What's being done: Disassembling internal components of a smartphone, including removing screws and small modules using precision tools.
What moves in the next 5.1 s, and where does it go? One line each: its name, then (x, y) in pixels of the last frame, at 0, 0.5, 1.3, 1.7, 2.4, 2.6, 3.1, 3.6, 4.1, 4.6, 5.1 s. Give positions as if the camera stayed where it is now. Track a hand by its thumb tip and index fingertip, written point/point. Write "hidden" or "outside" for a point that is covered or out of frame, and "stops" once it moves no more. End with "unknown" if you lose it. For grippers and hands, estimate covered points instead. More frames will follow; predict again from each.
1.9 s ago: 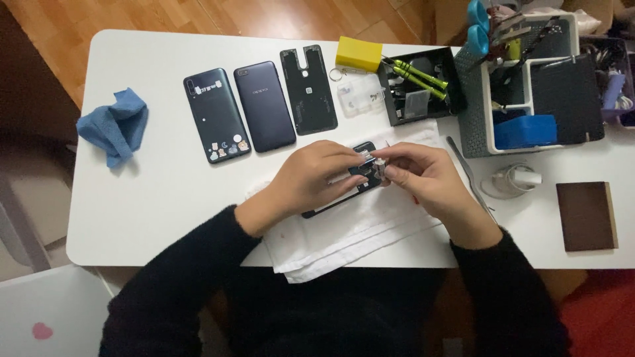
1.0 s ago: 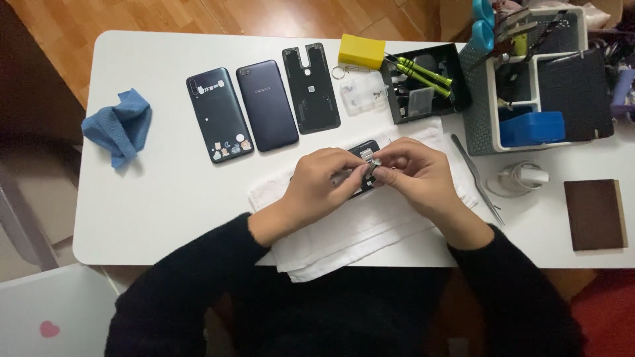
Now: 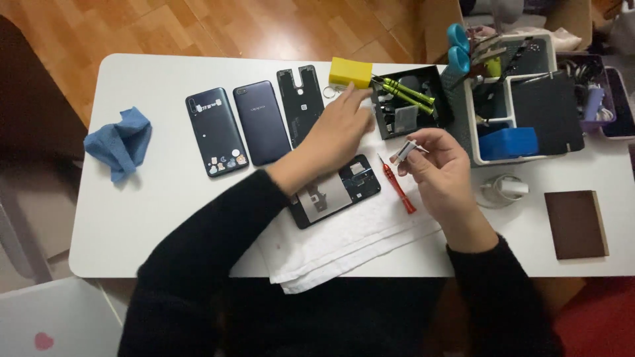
small silver metal module: (405, 152) (392, 160) (386, 165) (384, 161) (342, 165) (353, 162) (356, 164) (369, 163) (354, 163) (337, 177) (343, 170)
small flat metal shield plate: hidden hidden hidden hidden hidden hidden hidden (336, 158) (343, 184) (350, 208) (356, 230)
left hand: (369, 121)/(365, 123) (361, 107)/(362, 110) (361, 108)/(362, 109) (362, 112)/(366, 111) (310, 147)/(319, 140) (315, 153)/(324, 146) (357, 181)/(354, 163) (337, 161)/(340, 159) (356, 230)/(364, 234) (364, 241)/(344, 236) (327, 168)/(321, 175)
right hand: (410, 153)/(411, 137) (398, 162)/(396, 148) (393, 167)/(390, 156) (387, 164)/(384, 151) (346, 165)/(341, 162) (357, 161)/(352, 151) (360, 161)/(354, 152) (373, 158)/(364, 148) (357, 168)/(351, 154) (345, 175)/(339, 173) (352, 171)/(346, 164)

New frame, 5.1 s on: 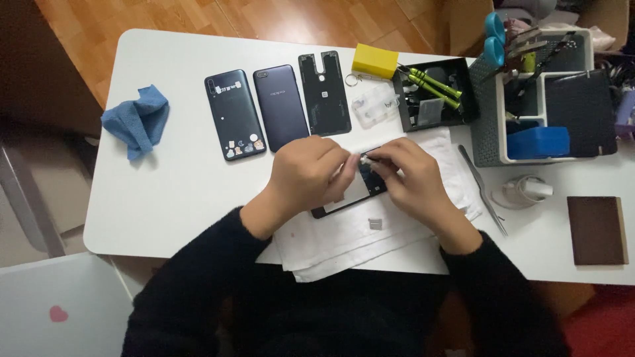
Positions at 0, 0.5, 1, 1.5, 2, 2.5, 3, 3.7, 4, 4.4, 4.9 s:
small silver metal module: (365, 161) (356, 156) (355, 162) (365, 177) (387, 171) (389, 166) (382, 170) (393, 175) (398, 177) (401, 165) (389, 169)
left hand: (352, 158)/(345, 164) (349, 150)/(344, 157) (348, 150)/(344, 155) (347, 148)/(343, 153) (351, 152)/(346, 158) (351, 155)/(347, 161) (353, 158)/(351, 160) (355, 159)/(351, 161) (354, 161)/(350, 162) (358, 166)/(360, 158) (377, 176)/(385, 164)
right hand: (374, 163)/(369, 155) (363, 157)/(357, 154) (358, 166)/(352, 159) (376, 176)/(366, 170) (403, 172)/(391, 166) (404, 170)/(393, 160) (395, 173)/(384, 165) (406, 178)/(394, 169) (414, 183)/(397, 170) (409, 168)/(399, 152) (390, 174)/(387, 158)

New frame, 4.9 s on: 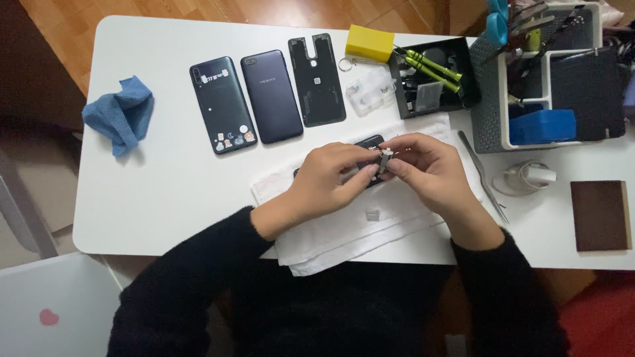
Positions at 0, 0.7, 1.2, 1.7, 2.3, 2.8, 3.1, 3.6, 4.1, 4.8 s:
red precision screwdriver: (423, 178) (423, 178) (423, 178) (423, 178) (430, 160) (451, 158) (445, 158) (442, 159) stops
small silver metal module: (385, 159) (378, 161) (433, 138) (440, 144) hidden hidden hidden hidden hidden hidden
left hand: (373, 167)/(381, 154) (370, 157)/(372, 155) (388, 89)/(391, 89) (375, 93)/(386, 90) (381, 168)/(385, 142) (377, 191)/(374, 142) stops
right hand: (387, 164)/(383, 147) (381, 165)/(377, 149) (431, 147)/(428, 130) (439, 152)/(437, 134) (426, 168)/(412, 139) (446, 145)/(417, 157) (446, 143)/(418, 157) (436, 149)/(416, 161) (436, 152)/(418, 163) (435, 155)/(417, 166)

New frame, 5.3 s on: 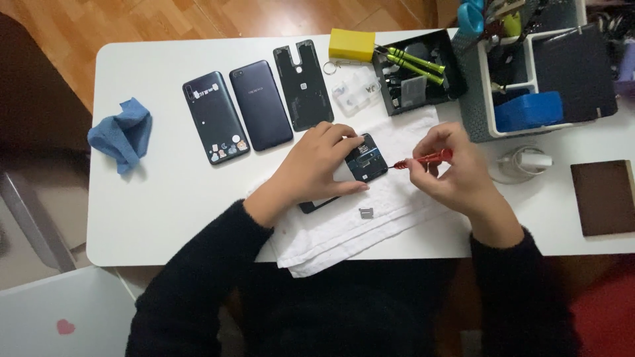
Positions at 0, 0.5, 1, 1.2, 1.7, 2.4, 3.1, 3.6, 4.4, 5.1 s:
red precision screwdriver: (423, 161) (401, 164) (399, 164) (395, 169) (406, 167) (404, 168) (395, 162) (380, 151) hidden hidden
left hand: (366, 187)/(361, 142) (365, 188)/(360, 142) (364, 187)/(360, 143) (365, 189)/(361, 141) (364, 188)/(359, 142) (364, 189)/(361, 143) (360, 200)/(356, 141) (342, 188)/(334, 156) (337, 190)/(330, 157) (341, 147)/(350, 139)
right hand: (410, 163)/(423, 144) (422, 157)/(393, 157) (414, 159)/(401, 154) (403, 182)/(378, 159) (409, 175)/(397, 152) (414, 170)/(391, 152) (383, 161)/(384, 158) (372, 150)/(373, 147) (353, 142)/(342, 132) (305, 122)/(318, 95)

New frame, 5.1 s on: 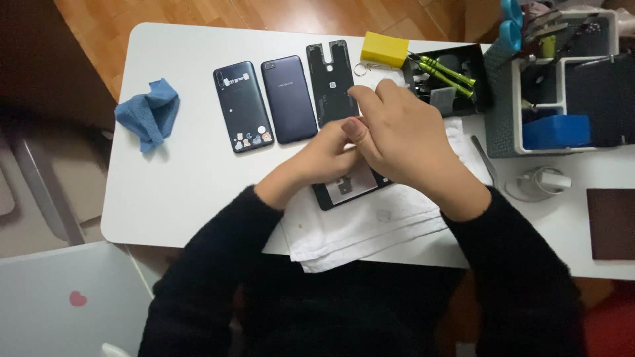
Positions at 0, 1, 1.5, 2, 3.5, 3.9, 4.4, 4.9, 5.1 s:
left hand: (370, 148)/(380, 141) (380, 144)/(377, 121) (366, 147)/(369, 144) (381, 152)/(379, 133) (409, 158)/(403, 157) (408, 159)/(402, 156) (412, 157)/(410, 148) (399, 160)/(400, 155) (412, 163)/(411, 151)
right hand: (345, 119)/(356, 93) (349, 119)/(356, 84) (350, 123)/(353, 83) (349, 123)/(351, 86) (386, 120)/(403, 118) (386, 121)/(404, 122) (387, 118)/(405, 115) stops

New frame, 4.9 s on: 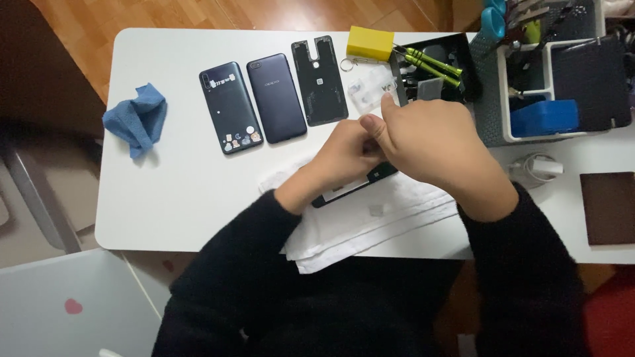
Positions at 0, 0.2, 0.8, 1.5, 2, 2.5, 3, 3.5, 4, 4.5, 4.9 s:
red precision screwdriver: hidden hidden hidden hidden hidden hidden hidden (370, 113) (308, 81) (315, 89) (318, 90)
left hand: (386, 154)/(388, 149) (399, 156)/(397, 144) (399, 156)/(394, 141) (403, 149)/(394, 143) (393, 150)/(389, 151) (397, 153)/(394, 152) (397, 151)/(394, 148) (380, 139)/(380, 125) (327, 99)/(321, 80) (330, 106)/(325, 89) (333, 108)/(328, 92)
right hand: (366, 112)/(390, 102) (365, 115)/(389, 104) (368, 113)/(389, 103) (374, 108)/(405, 93) (378, 106)/(409, 90) (379, 112)/(410, 98) (376, 110)/(406, 91) (407, 169)/(401, 166) (347, 147)/(338, 142) (342, 148)/(330, 141) (345, 146)/(338, 145)

